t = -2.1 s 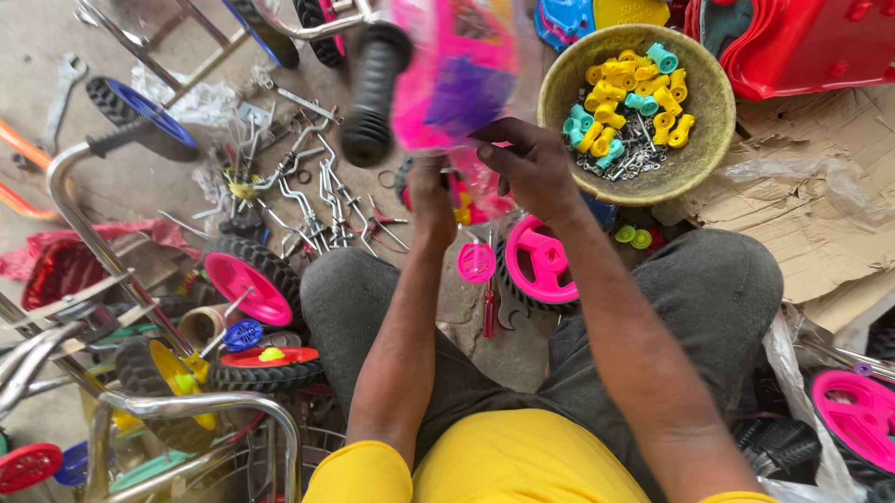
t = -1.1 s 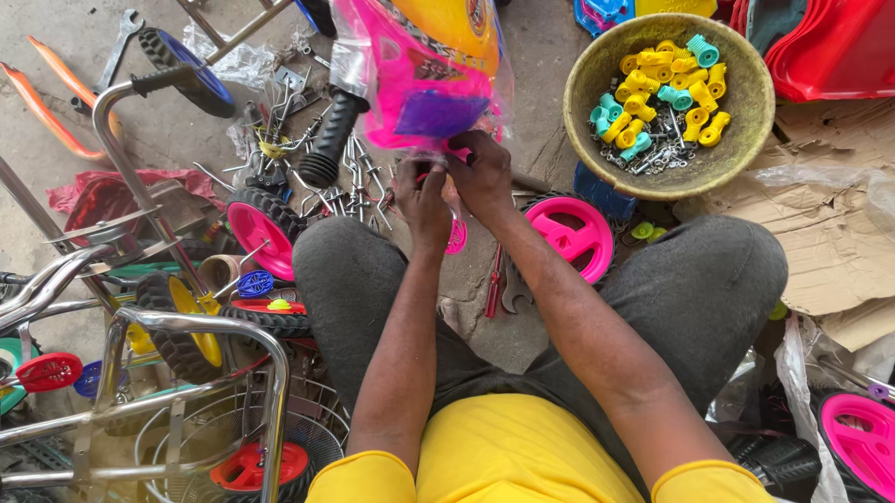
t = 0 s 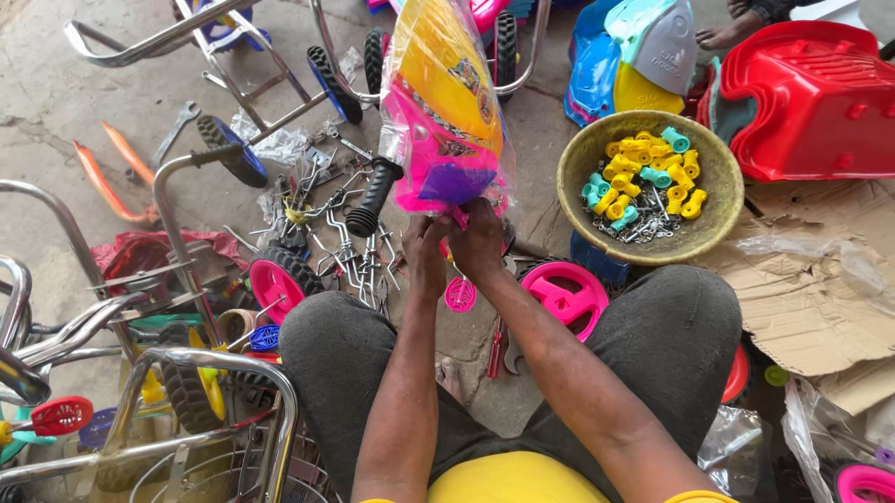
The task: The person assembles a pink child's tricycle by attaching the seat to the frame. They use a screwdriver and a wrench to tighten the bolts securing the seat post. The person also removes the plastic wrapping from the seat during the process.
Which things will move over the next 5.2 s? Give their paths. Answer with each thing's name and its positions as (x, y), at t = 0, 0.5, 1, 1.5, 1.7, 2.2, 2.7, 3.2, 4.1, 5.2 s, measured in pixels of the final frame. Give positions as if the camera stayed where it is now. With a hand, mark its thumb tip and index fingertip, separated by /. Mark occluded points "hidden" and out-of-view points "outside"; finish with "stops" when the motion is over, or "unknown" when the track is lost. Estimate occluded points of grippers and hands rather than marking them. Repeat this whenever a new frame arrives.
pink tricycle with plastic-wrapped fairing: (442, 137) (448, 121) (453, 141) (448, 150) (416, 154) (431, 144) (425, 138) (418, 138) (434, 148) (435, 148)
left hand: (441, 221)/(445, 214) (422, 202)/(429, 195) (438, 213)/(442, 196) (437, 210)/(443, 197) (414, 203)/(415, 200) (431, 223)/(432, 223) (444, 208)/(444, 206) (437, 203)/(444, 205) (430, 203)/(437, 202) (444, 230)/(448, 230)
right hand: (446, 216)/(457, 206) (455, 211)/(467, 203) (454, 218)/(473, 186) (486, 212)/(484, 193) (483, 225)/(482, 195) (456, 208)/(456, 202) (453, 202)/(457, 199) (449, 202)/(452, 197) (473, 194)/(468, 199) (454, 235)/(457, 229)

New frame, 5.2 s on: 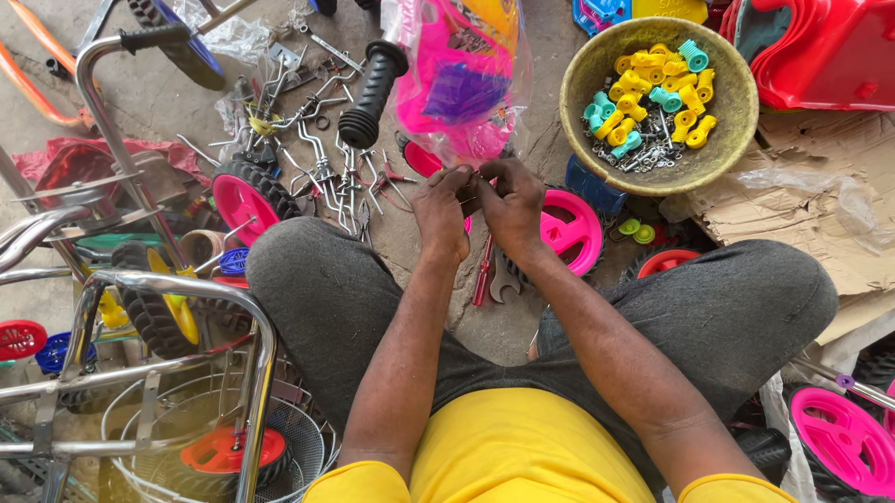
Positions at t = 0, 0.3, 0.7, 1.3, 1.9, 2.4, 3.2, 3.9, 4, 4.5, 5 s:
pink tricycle with plastic-wrapped fairing: (457, 63) (455, 65) (452, 61) (475, 50) (474, 48) (491, 61) (489, 66) (477, 72) (478, 77) (485, 72) (444, 72)
left hand: (462, 171)/(466, 171) (462, 171)/(469, 168) (465, 174)/(462, 161) (460, 179)/(459, 172) (406, 133)/(410, 140) (421, 115)/(423, 114) (434, 105)/(439, 102) (438, 129)/(420, 111) (451, 128)/(434, 108) (466, 142)/(449, 118) (474, 110)/(464, 110)
right hand: (476, 179)/(482, 171) (479, 186)/(478, 177) (480, 176)/(475, 159) (477, 172)/(481, 166) (452, 145)/(475, 139) (492, 141)/(509, 128) (478, 135)/(492, 124) (481, 133)/(502, 128) (485, 135)/(506, 128) (485, 144)/(494, 131) (494, 130)/(496, 111)

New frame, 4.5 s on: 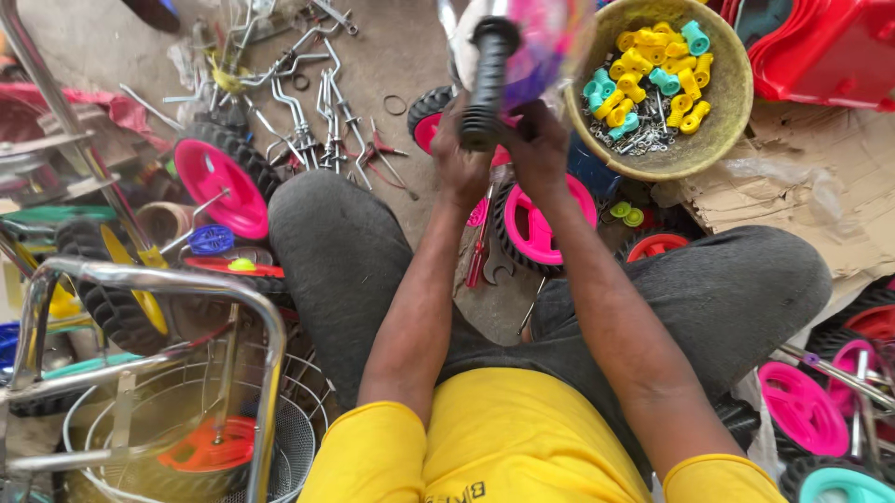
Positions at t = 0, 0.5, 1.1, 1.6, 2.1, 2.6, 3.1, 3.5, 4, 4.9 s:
pink tricycle with plastic-wrapped fairing: (515, 49) (467, 44) (500, 0) (607, 36) (622, 88) (634, 106) (691, 119) (638, 103) (624, 103) (641, 84)
left hand: (491, 127)/(475, 99) (497, 90)/(485, 89) (556, 37)/(545, 21) (570, 148)/(561, 134) (503, 166)/(515, 171) (530, 177)/(554, 178) (573, 161)/(578, 140) (562, 145)/(573, 164) (555, 170)/(570, 163) (592, 182)/(601, 166)
right hand: (501, 128)/(512, 115) (513, 113)/(515, 93) (523, 130)/(524, 139) (679, 224)/(674, 225) (581, 248)/(614, 187) (638, 258)/(640, 199) (757, 263)/(764, 205) (649, 207)/(642, 165) (628, 222)/(637, 174) (620, 222)/(644, 172)

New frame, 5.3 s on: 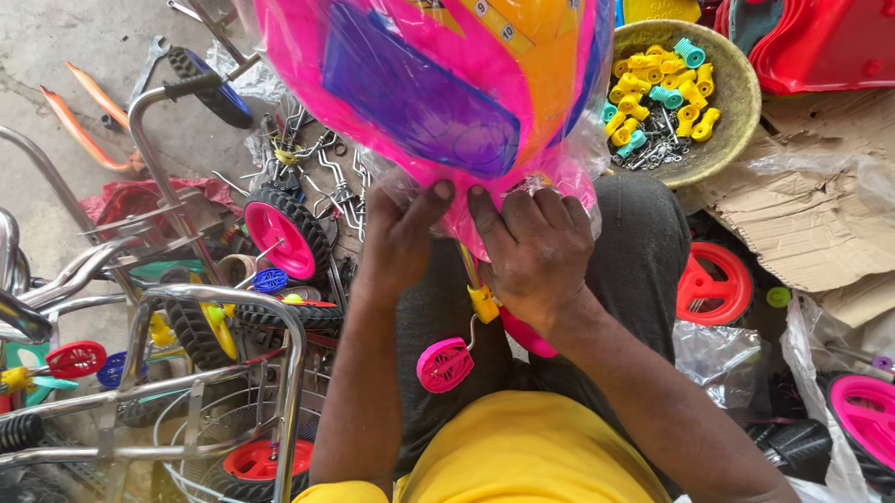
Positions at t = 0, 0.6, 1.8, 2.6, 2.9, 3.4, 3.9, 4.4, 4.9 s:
left hand: (443, 178)/(458, 167) (464, 195)/(461, 183) (408, 200)/(429, 160) (452, 197)/(443, 173) (451, 200)/(445, 180) (449, 190)/(434, 171) (459, 179)/(451, 180) (467, 183)/(452, 184) (471, 203)/(450, 206)
right hand: (482, 239)/(475, 187) (500, 240)/(490, 183) (501, 240)/(487, 185) (493, 237)/(487, 175) (486, 232)/(485, 175) (487, 237)/(483, 177) (476, 221)/(477, 173) (477, 240)/(480, 194) (477, 189)/(513, 193)

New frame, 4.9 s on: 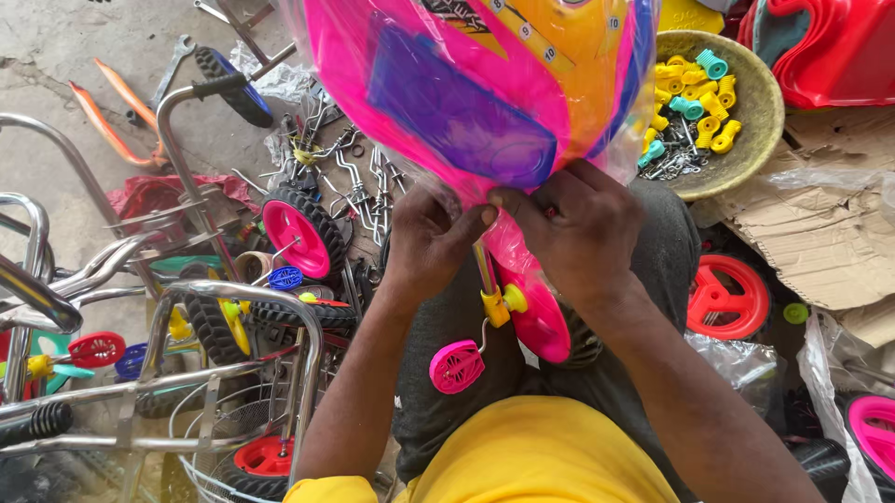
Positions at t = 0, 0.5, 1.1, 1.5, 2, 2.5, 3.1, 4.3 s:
pink tricycle with plastic-wrapped fairing: (482, 115) (494, 113) (466, 115) (482, 116) (461, 111) (473, 103) (470, 112) (447, 130)
left hand: (493, 207)/(472, 210) (507, 208)/(487, 189) (478, 190)/(458, 183) (469, 201)/(459, 184) (471, 192)/(454, 168) (476, 185)/(464, 176) (477, 179)/(459, 160) (461, 153)/(450, 169)
right hand: (500, 193)/(535, 199) (503, 180)/(536, 190) (434, 164)/(380, 119) (405, 148)/(401, 118) (407, 177)/(393, 175) (423, 157)/(420, 142) (419, 161)/(352, 131) (549, 278)/(555, 277)

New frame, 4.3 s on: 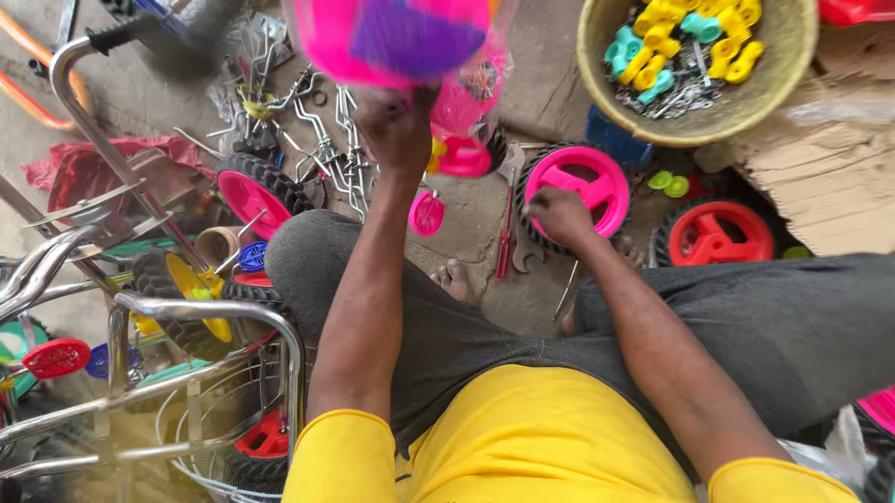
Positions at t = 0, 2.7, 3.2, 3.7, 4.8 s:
pink tricycle with plastic-wrapped fairing: (413, 49) hidden hidden (430, 102) (417, 67)
red-handled screwdriver: (505, 239) (441, 153) (446, 156) (455, 158) (437, 150)
right hand: (531, 210)/(536, 208) (456, 174)/(460, 146) (459, 169)/(458, 149) (464, 181)/(470, 149) (452, 191)/(459, 164)

